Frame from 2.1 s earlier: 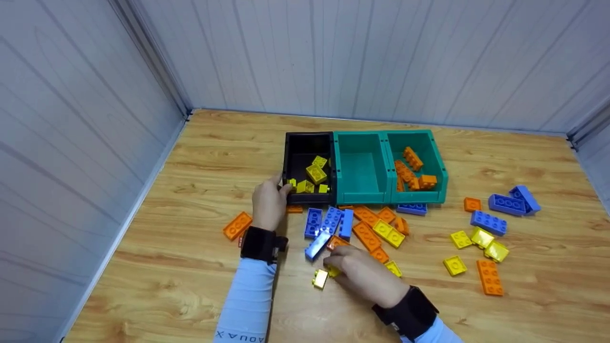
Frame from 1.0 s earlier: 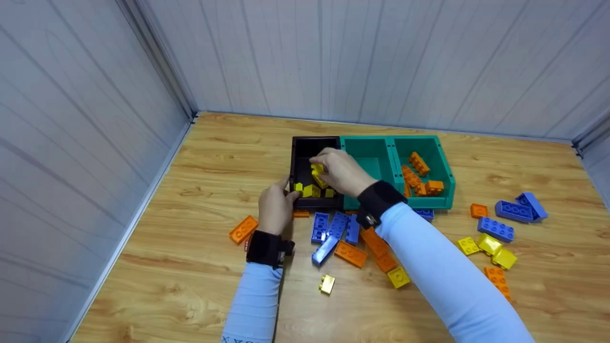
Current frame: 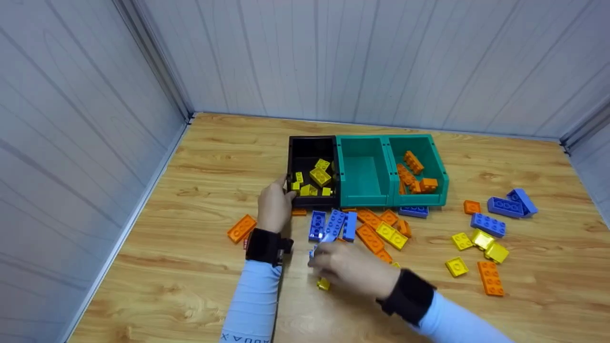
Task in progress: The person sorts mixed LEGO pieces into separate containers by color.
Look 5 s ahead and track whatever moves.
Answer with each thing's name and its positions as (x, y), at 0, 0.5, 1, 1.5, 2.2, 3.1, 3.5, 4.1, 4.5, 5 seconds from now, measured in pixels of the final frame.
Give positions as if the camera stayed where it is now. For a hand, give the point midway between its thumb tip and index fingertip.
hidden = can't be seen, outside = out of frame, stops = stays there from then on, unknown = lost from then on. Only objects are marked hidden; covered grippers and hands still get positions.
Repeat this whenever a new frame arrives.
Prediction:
small yellow brick: (324, 283) (331, 280) (346, 297) (370, 247) (326, 180) (318, 190) stops
blue 2x4 brick: (350, 226) (350, 226) (350, 226) (350, 226) (350, 226) (350, 226) (350, 226) (352, 227) (366, 214) (363, 176)
right hand: (311, 270) (323, 296) (340, 298) (360, 249) (320, 184) (349, 216) (347, 226) (345, 231) (358, 218) (356, 180)

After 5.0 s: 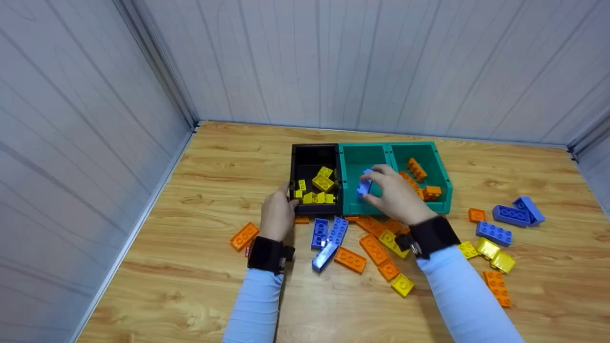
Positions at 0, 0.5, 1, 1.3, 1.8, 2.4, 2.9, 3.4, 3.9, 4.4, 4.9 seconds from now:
blue 2x4 brick: (418, 220) (418, 220) (418, 220) (416, 220) (430, 234) (431, 232) (429, 225) (411, 214) (367, 186) stops
right hand: (358, 188) (363, 182) (426, 204) (415, 221) (427, 235) (425, 232) (423, 225) (405, 214) (362, 188) (387, 194) (482, 219)

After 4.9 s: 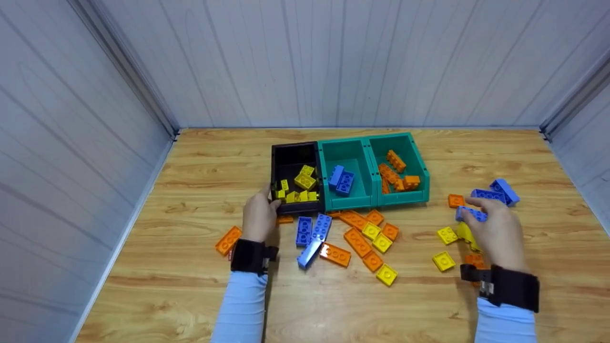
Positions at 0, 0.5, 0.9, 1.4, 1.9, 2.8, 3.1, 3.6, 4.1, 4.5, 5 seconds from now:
blue 2x4 brick: (471, 214) (464, 214) (449, 219) (437, 202) (351, 190) stops
orange 2x4 plate: (357, 242) (357, 242) (357, 242) (357, 242) (357, 242) (357, 242) (357, 242) (356, 241) (355, 241) (370, 226) (418, 197)
right hand: (458, 204) (451, 208) (438, 214) (426, 201) (348, 191) (350, 200) (354, 235) (354, 247) (355, 246) (367, 230) (414, 201)

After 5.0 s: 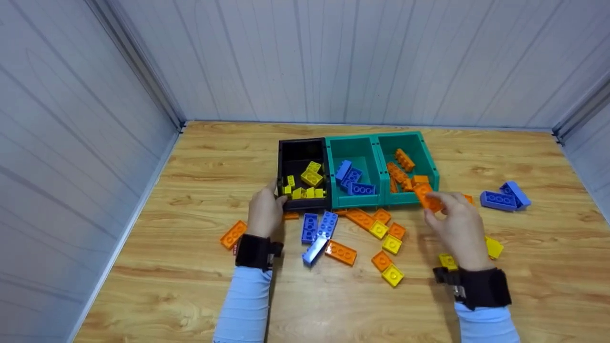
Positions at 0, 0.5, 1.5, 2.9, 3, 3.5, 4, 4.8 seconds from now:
orange 2x4 plate: (427, 197) (413, 165) (396, 174) (396, 174) (396, 174) (396, 174) (396, 174) hidden
small orange square plate: (340, 212) (340, 212) (340, 212) (347, 215) (346, 214) (352, 227) (364, 215) (404, 172)
right hand: (423, 201) (408, 167) (369, 205) (347, 220) (346, 220) (345, 229) (355, 216) (401, 175)

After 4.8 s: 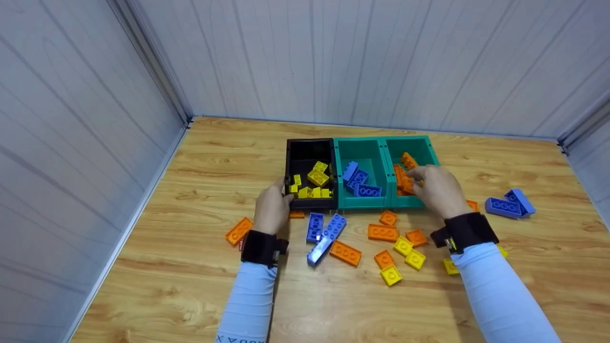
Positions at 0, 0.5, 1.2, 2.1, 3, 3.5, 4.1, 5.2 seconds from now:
orange 2x4 plate: (382, 232) (382, 232) (384, 232) (391, 224) (413, 172) stops
small orange square plate: (416, 237) (416, 237) (416, 237) (416, 237) (416, 237) (416, 237) (412, 232) (427, 176)
right hand: (408, 179) (388, 221) (379, 238) (384, 229) (420, 170) (424, 209) (403, 229) (418, 173)

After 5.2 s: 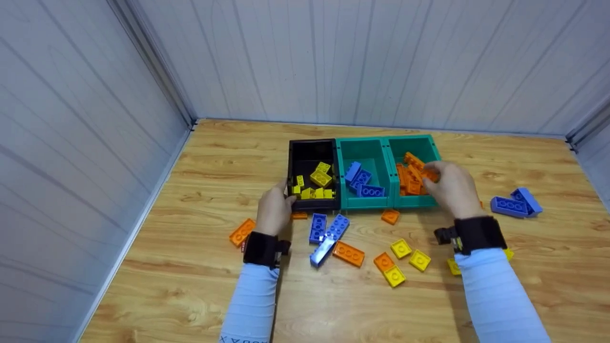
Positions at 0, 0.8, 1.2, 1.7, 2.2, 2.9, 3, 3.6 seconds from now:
small orange square plate: (430, 175) (434, 189) stops
orange 2x4 brick: (299, 216) (299, 216) (299, 216) (298, 216) (295, 223) (399, 187) (415, 180) hidden
left hand: (288, 184) (288, 184) (286, 187) (291, 217) (285, 230) (387, 190) (404, 184) (417, 177)
right hand: (421, 172) (434, 187) (439, 187) (440, 186) (441, 187) stops

